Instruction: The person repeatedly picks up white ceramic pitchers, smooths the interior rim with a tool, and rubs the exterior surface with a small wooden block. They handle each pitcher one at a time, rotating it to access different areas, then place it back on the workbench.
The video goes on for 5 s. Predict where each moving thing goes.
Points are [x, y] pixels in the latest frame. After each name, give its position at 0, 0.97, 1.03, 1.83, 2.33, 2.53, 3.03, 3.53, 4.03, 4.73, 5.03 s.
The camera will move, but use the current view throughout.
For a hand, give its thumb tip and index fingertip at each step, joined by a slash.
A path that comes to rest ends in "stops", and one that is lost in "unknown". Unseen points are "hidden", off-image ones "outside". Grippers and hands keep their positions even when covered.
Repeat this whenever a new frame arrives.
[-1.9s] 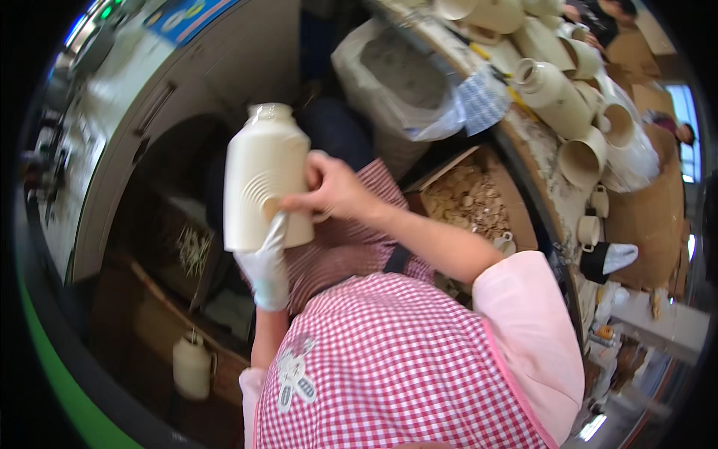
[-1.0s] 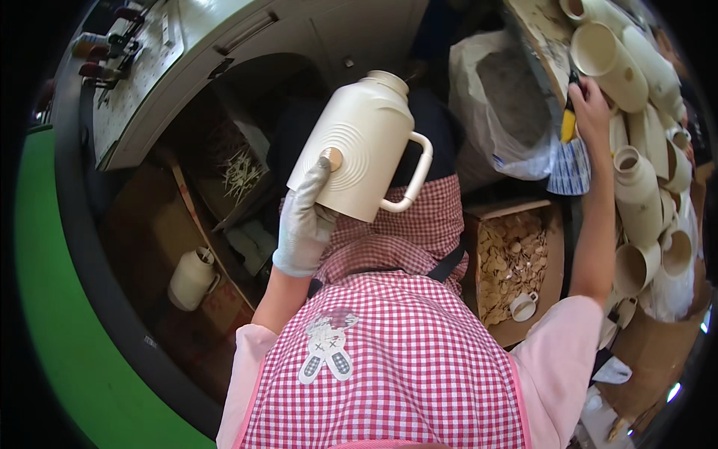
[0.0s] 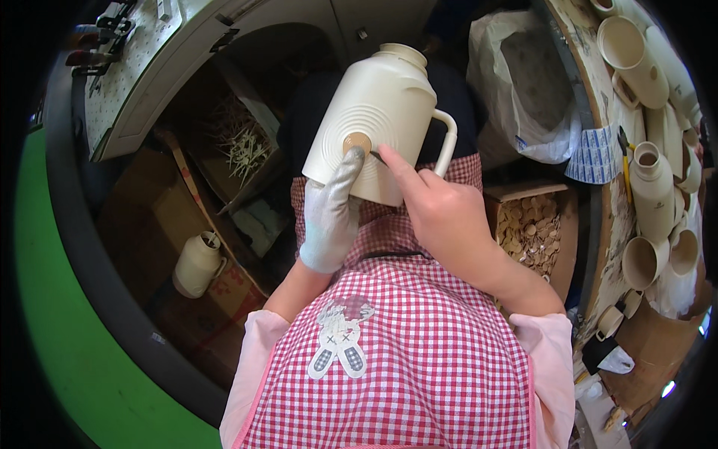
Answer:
cream pitcher with handle: [372, 126] [416, 160] [416, 153] [411, 121] [380, 138] [374, 136] [371, 134] [390, 136] [397, 142] [429, 108] [401, 111]
yellow-handled knife: [379, 158] [508, 188] [506, 186] [508, 127] [408, 172] [403, 172] [475, 164] [529, 161] [530, 153] [566, 153] [598, 153]
left hand: [357, 154]/[359, 129] [389, 200]/[376, 164] [392, 193]/[377, 158] [348, 132]/[364, 120] [378, 163]/[386, 140] [381, 165]/[385, 141] [397, 159]/[400, 152] [345, 167]/[354, 153] [367, 170]/[356, 150] [315, 128]/[334, 99] [330, 144]/[325, 106]
right hand: [412, 190]/[385, 150] [511, 116]/[493, 102] [512, 120]/[484, 106] [510, 71]/[492, 67] [422, 180]/[404, 146] [422, 178]/[400, 148] [433, 183]/[406, 140] [525, 108]/[516, 85] [520, 105]/[510, 91] [554, 100]/[523, 71] [560, 38]/[541, 44]

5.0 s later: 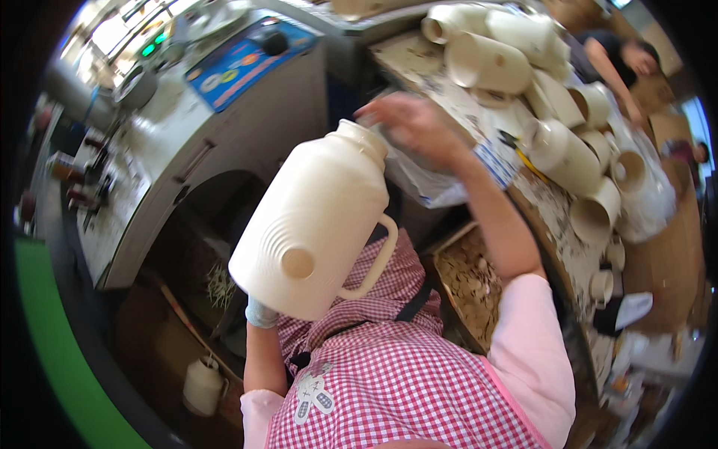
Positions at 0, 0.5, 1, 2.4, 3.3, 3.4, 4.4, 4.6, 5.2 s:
cream pitcher with handle: [314, 222] hidden [66, 182] stops
cream pitcher with handle: [203, 386] [203, 386] [203, 386] [240, 369] [266, 304] [246, 302] [166, 300] [157, 293] [221, 293]
yellow-handled knife: [440, 176] [483, 146] [483, 146] [470, 109] [264, 283] [280, 274] [471, 115] [494, 123] [505, 137]
right hand: [390, 108]/[388, 119] [457, 98]/[458, 84] [379, 169]/[372, 167] [471, 111]/[471, 101] [297, 281]/[297, 264] [301, 278]/[311, 265] [461, 124]/[465, 115] [494, 123]/[496, 111] [431, 174]/[433, 173]

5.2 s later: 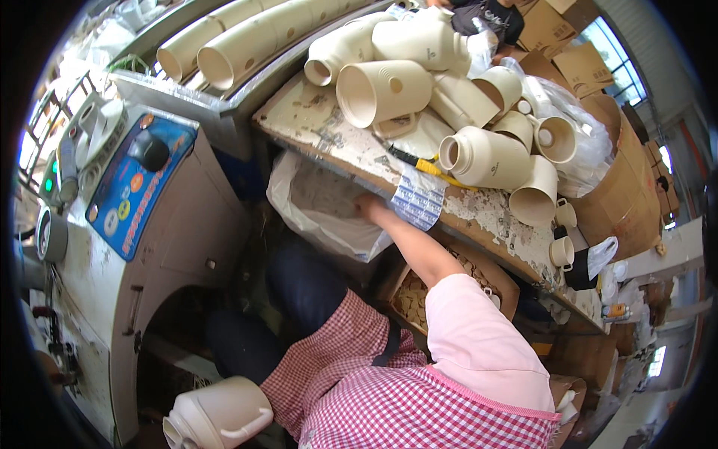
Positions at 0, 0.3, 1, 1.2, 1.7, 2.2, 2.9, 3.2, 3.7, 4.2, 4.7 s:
cream pitcher with handle: [219, 415] [218, 410] [222, 409] [232, 413] [219, 404] [236, 397] [284, 351] [253, 368] [288, 359] [206, 402] [225, 378]
translucent white gasket ring: hidden hidden [332, 245] [265, 355] hidden hidden hidden hidden hidden hidden hidden
left hand: [178, 439]/[167, 434] [184, 432]/[170, 421] [252, 409]/[182, 414] [271, 402]/[193, 408] [263, 396]/[206, 387] [282, 397]/[221, 385] [244, 390]/[254, 356] [266, 407]/[252, 367] [283, 405]/[275, 362] outside/[223, 431] [232, 432]/[228, 402]
right hand: [356, 211]/[357, 208] [345, 203]/[352, 199] [331, 260]/[331, 256] [289, 359]/[255, 346] [271, 404]/[246, 400] [286, 403]/[278, 401] [271, 277]/[286, 282] [115, 320]/[115, 302] unknown

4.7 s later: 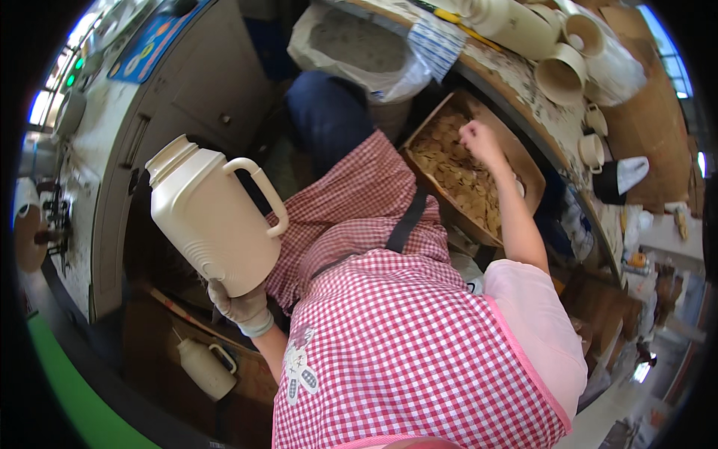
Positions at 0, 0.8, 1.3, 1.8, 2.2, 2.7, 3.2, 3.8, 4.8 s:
cream pitcher with handle: [213, 219] [253, 183] [252, 158] [254, 161] [249, 168] [256, 167] [257, 161] [255, 158] [250, 182]
yellow-handled knife: [440, 12] [440, 12] [440, 12] [440, 12] [440, 12] [440, 12] [440, 12] outside [278, 177]
small round wooden disc: hidden hidden [275, 170] [284, 181] [287, 181] [288, 184] [275, 178] [255, 185] [261, 174]
left hand: [208, 284]/[212, 250] [255, 226]/[262, 204] [266, 199]/[276, 178] [274, 195]/[276, 178] [274, 195]/[270, 181] [279, 193]/[271, 179] [271, 190]/[266, 174] [256, 188]/[250, 174] [251, 196]/[266, 186]
right hand: [457, 124]/[458, 131] [434, 119]/[431, 114] [274, 166]/[268, 159] [282, 176]/[293, 173] [284, 181]/[304, 177] [285, 176]/[305, 162] [280, 172]/[300, 140] outside [304, 174]/[259, 168]

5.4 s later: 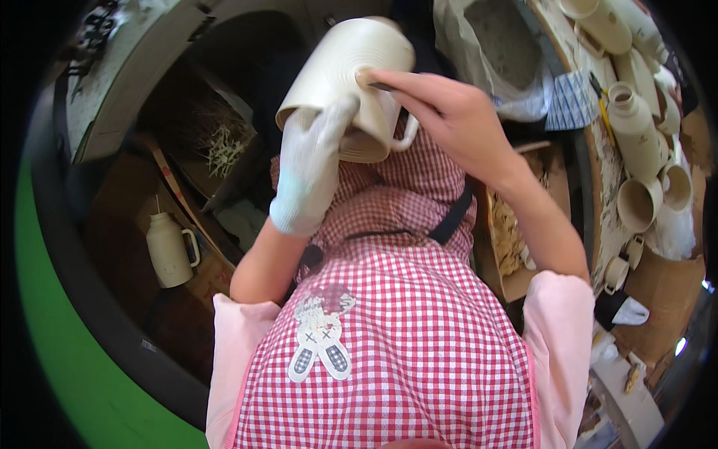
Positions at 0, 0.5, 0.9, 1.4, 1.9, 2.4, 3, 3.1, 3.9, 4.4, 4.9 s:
cream pitcher with handle: [346, 88] [380, 70] [365, 67] [356, 56] [254, 119] [216, 162] [262, 100] [266, 101] [194, 112] hidden hidden
yellow-handled knife: [385, 86] [489, 106] [562, 27] [600, 97] stops
small round wooden disc: [366, 77] [341, 122] [315, 116] [319, 100] [326, 158] [253, 183] [264, 130] [271, 137] [286, 189] hidden hidden
left hand: [361, 108]/[357, 92] [345, 112]/[336, 95] [296, 103]/[302, 85] [299, 104]/[302, 86] [232, 199]/[207, 155] [219, 233]/[212, 211] [255, 164]/[243, 147] [254, 160]/[244, 144] [157, 151]/[151, 134] unknown
right hand: [412, 94]/[394, 59] [509, 27]/[473, 13] [563, 28]/[548, 25] [541, 34]/[526, 23] outside unknown

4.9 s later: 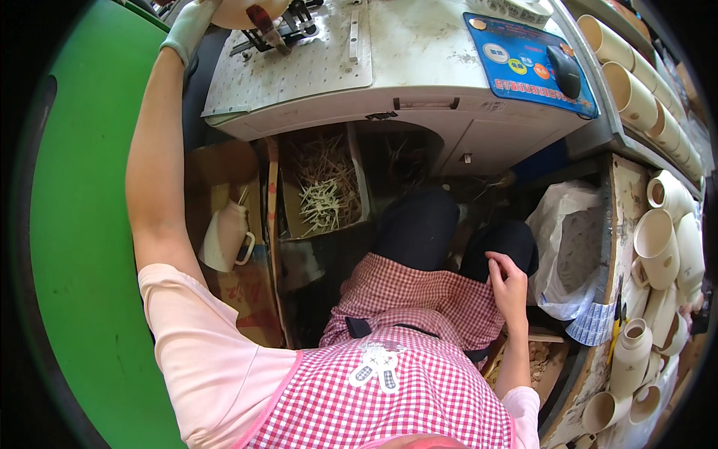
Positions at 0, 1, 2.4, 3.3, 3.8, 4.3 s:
cream pitcher with handle: [226, 237] [226, 232] [400, 281] [372, 278] [345, 245] [276, 192]
yellow-handled knife: [617, 326] [617, 326] [504, 288] [450, 344] [502, 269] [620, 303]
left hand: outside/[222, 2] [251, 207]/[234, 190] [400, 313]/[403, 295] [415, 334]/[415, 328] [346, 256]/[338, 239] [243, 204]/[230, 199]
right hand: [493, 261]/[489, 254] [444, 295]/[464, 312] [520, 301]/[506, 294] [436, 328]/[444, 355] [514, 294]/[508, 282] [596, 269]/[605, 261]

